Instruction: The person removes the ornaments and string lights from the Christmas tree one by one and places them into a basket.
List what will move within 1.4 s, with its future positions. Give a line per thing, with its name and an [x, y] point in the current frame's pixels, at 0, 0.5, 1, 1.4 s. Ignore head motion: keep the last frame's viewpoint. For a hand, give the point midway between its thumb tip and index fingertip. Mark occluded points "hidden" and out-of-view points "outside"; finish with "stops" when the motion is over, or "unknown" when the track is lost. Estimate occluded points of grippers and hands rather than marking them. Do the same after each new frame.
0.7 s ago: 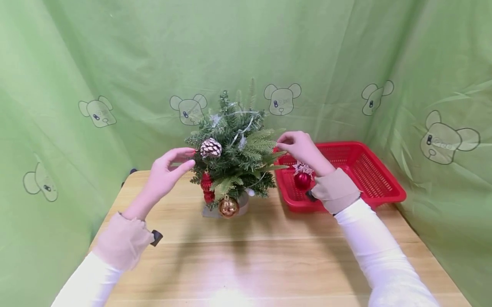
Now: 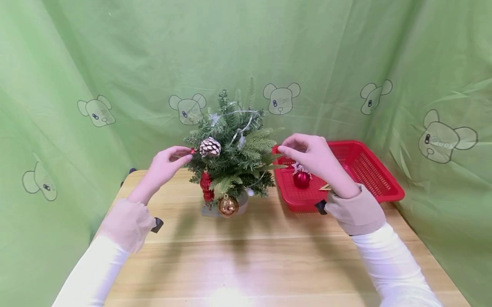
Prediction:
gold ball ornament: [228, 206] [233, 206] [247, 203] [259, 199]
frosted pine cone ornament: [210, 148] [213, 148] [221, 150] [230, 150]
red icicle ornament: [207, 188] [210, 190] [215, 193] [223, 194]
left hand: [205, 152] [204, 156] [205, 165] [208, 170]
right hand: [291, 149] [292, 148] [294, 139] [294, 134]

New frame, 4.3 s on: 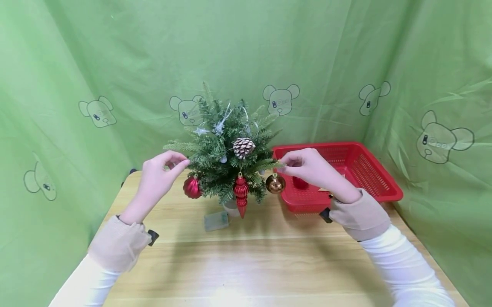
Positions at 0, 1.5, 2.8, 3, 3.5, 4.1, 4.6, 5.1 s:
gold ball ornament: [275, 184] [272, 181] [274, 181] [273, 181] [275, 175] [274, 172] [278, 175] [280, 180]
right hand: [290, 169] [295, 161] [301, 168] [299, 167] [294, 156] [291, 149] [293, 154] [296, 160]

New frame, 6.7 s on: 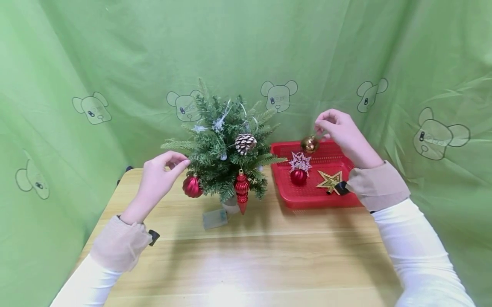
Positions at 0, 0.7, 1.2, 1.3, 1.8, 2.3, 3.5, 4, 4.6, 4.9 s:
gold ball ornament: [309, 145] [322, 155] [322, 163] [322, 163] [312, 189] stops
left hand: [201, 160] [201, 160] [201, 160] [201, 160] [201, 160] [201, 160] [177, 146] stops
right hand: [327, 123] [336, 140] [337, 153] [337, 154] [336, 155] [332, 147] [315, 142] [294, 160] stops

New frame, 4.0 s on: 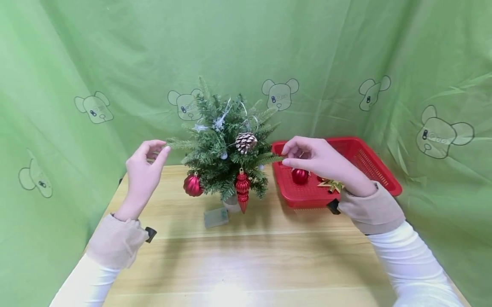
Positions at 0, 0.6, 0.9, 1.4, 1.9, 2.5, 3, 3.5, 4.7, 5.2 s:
frosted pine cone ornament: [246, 142] [247, 143] [250, 143] [253, 143] [258, 140] [259, 140] [259, 140] [259, 140] [254, 139] [261, 134]
left hand: [181, 145] [180, 146] [181, 145] [182, 146] [185, 156] [183, 157] [178, 140] [184, 143] [185, 147] [185, 148]
right hand: [295, 159] [296, 158] [298, 157] [302, 159] [305, 154] [305, 155] [297, 139] [272, 131] [266, 121] [274, 113]

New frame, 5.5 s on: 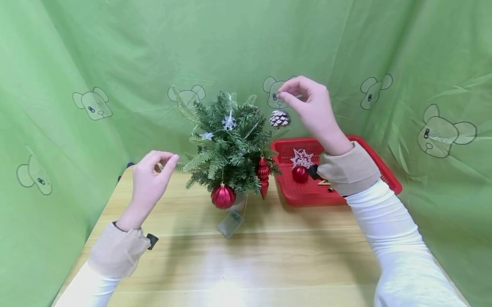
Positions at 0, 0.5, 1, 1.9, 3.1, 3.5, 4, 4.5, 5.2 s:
frosted pine cone ornament: [280, 119] [302, 119] [308, 134] [310, 159] [325, 186] stops
right hand: [290, 94] [313, 94] [321, 114] [324, 145] [327, 156] [331, 146] [331, 137] [318, 131] [287, 147]

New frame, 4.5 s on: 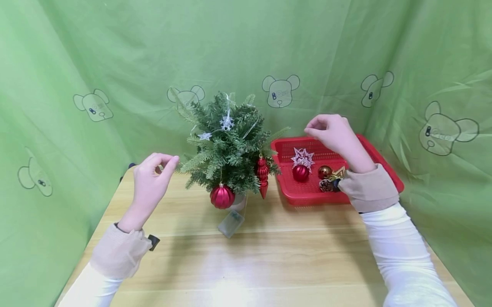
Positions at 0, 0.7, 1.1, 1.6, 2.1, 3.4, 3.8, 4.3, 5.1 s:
red icicle ornament: [262, 175] [262, 175] [262, 175] [263, 175] [269, 172] [270, 159] [274, 151] [286, 150] [294, 141]
right hand: [317, 130] [285, 146] [274, 151] [275, 149] [279, 139] [283, 118] [295, 112] [310, 109] [330, 105]

